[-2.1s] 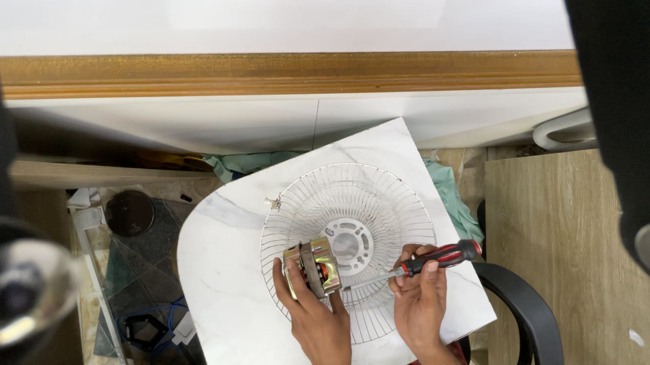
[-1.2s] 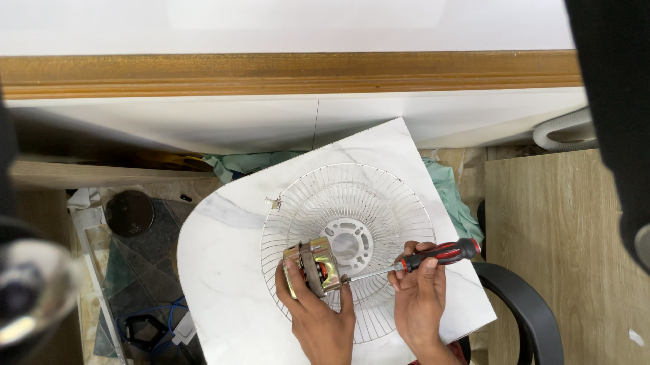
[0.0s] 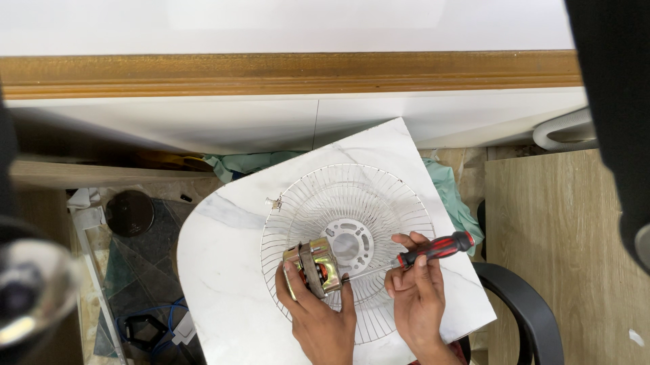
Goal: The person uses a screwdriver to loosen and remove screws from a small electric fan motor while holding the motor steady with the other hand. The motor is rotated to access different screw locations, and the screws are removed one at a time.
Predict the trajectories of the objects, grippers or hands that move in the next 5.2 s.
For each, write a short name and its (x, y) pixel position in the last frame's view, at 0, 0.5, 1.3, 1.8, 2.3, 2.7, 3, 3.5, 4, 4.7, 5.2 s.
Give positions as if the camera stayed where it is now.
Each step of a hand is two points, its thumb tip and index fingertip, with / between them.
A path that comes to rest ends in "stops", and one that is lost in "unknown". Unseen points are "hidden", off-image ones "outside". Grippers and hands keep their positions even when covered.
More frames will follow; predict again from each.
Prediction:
red and black screwdriver: (421, 253) (423, 258) (415, 241) (416, 243) (413, 238) (418, 251) (422, 252) (421, 248) (422, 253) (410, 236) (414, 244)
right hand: (424, 257)/(413, 238) (415, 257)/(412, 238) (417, 254)/(407, 234) (414, 259)/(406, 235) (412, 257)/(405, 234) (413, 257)/(404, 235) (409, 256)/(406, 242) (407, 252)/(402, 236) (402, 254)/(404, 245) (408, 257)/(400, 237) (410, 255)/(401, 235)

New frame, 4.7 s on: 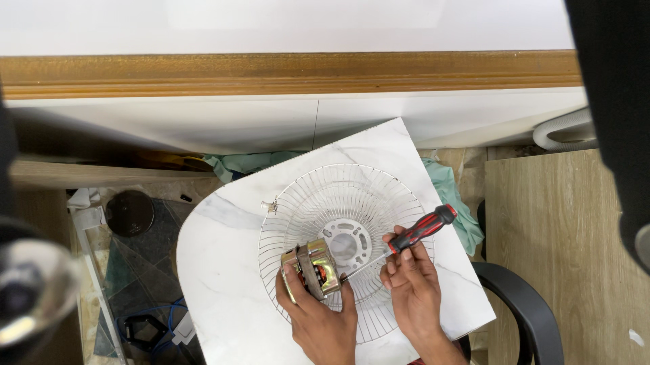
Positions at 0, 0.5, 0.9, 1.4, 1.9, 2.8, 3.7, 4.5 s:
small metal fan motor: (311, 270) (311, 270) (311, 272) (311, 272) (313, 276) (316, 282) stops
red and black screwdriver: (409, 236) (414, 244) (409, 239) (420, 253) (415, 247) stops
left hand: (345, 283)/(282, 266) (345, 283)/(283, 265) (346, 285)/(283, 269) (346, 285)/(283, 269) (347, 288)/(288, 275) (351, 291)/(292, 282) stops

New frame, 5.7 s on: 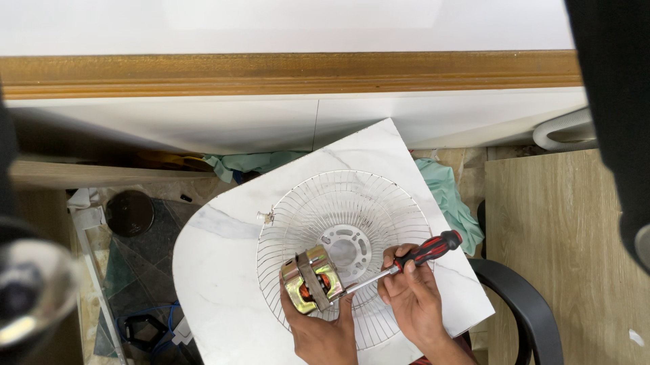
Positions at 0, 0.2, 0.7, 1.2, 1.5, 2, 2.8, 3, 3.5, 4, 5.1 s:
red and black screwdriver: (416, 257) (424, 259) (428, 258) (423, 260) (420, 259) (434, 262) (397, 275) (422, 276) (429, 283) (424, 280) (417, 260)
round white wire fan guard: (343, 252) (343, 252) (343, 252) (343, 252) (343, 252) (343, 252) (336, 270) stops
left hand: (352, 295)/(278, 293) (345, 290)/(275, 291) (338, 283)/(276, 293) (338, 300)/(282, 282) (339, 299)/(283, 281) (346, 303)/(289, 276) (334, 292)/(278, 310) (336, 292)/(285, 301) (337, 297)/(275, 281) (327, 294)/(308, 272) (336, 298)/(288, 279)
right hand: (412, 260)/(399, 255) (414, 265)/(403, 256) (425, 260)/(409, 255) (413, 267)/(401, 257) (414, 266)/(400, 256) (408, 262)/(408, 251) (371, 283)/(372, 271) (410, 278)/(396, 265) (428, 285)/(415, 272) (420, 286)/(405, 271) (421, 269)/(404, 248)

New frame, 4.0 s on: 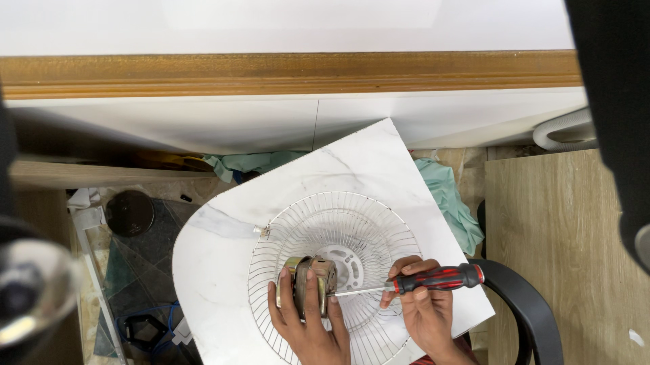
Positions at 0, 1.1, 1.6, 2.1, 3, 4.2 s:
red and black screwdriver: (425, 281) (418, 260) (416, 265) (414, 261) (417, 265) (419, 265)
left hand: (327, 295)/(309, 273) (336, 299)/(289, 280) (334, 296)/(286, 281) (334, 295)/(286, 279) (337, 297)/(285, 280) (342, 295)/(289, 283)
right hand: (421, 287)/(405, 272) (421, 270)/(404, 249) (407, 278)/(407, 242) (407, 284)/(406, 251) (411, 275)/(405, 254) (417, 274)/(411, 258)

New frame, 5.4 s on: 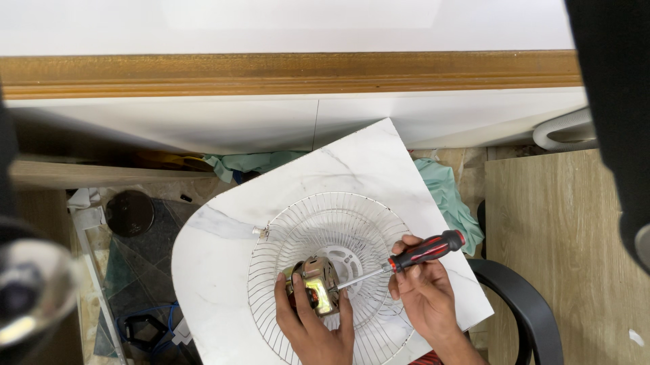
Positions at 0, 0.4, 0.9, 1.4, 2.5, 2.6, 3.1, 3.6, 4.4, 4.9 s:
red and black screwdriver: (413, 257) (412, 255) (412, 256) (411, 254) (419, 258) (417, 257) (414, 262) (415, 270) (429, 271) (422, 264)
right hand: (416, 269)/(406, 243) (415, 276)/(407, 247) (415, 276)/(407, 247) (416, 271)/(404, 245) (422, 260)/(411, 249) (420, 260)/(409, 249) (411, 265)/(405, 249) (407, 275)/(410, 257) (448, 261)/(429, 261) (427, 261)/(419, 254)

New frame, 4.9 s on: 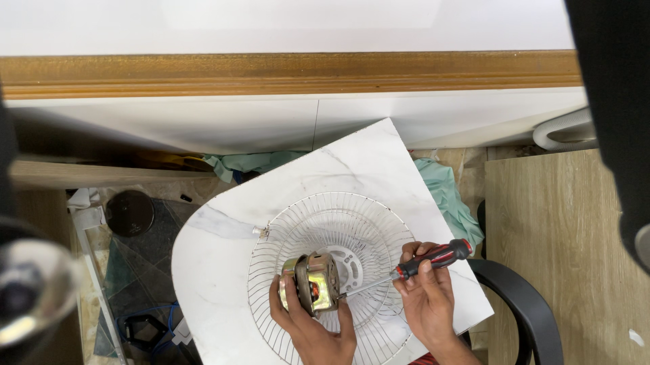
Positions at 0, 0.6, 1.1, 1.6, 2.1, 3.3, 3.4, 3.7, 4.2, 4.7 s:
left hand: (338, 303)/(283, 277) (340, 304)/(285, 276) (326, 313)/(297, 274) (314, 306)/(299, 276) stops
right hand: (427, 261)/(419, 254) (429, 261)/(419, 254) (434, 261)/(422, 254) (430, 258)/(416, 255) (424, 261)/(411, 254) (426, 270)/(413, 251) (426, 275)/(416, 265) (426, 274)/(413, 250) (418, 274)/(415, 239) (418, 272)/(409, 243)

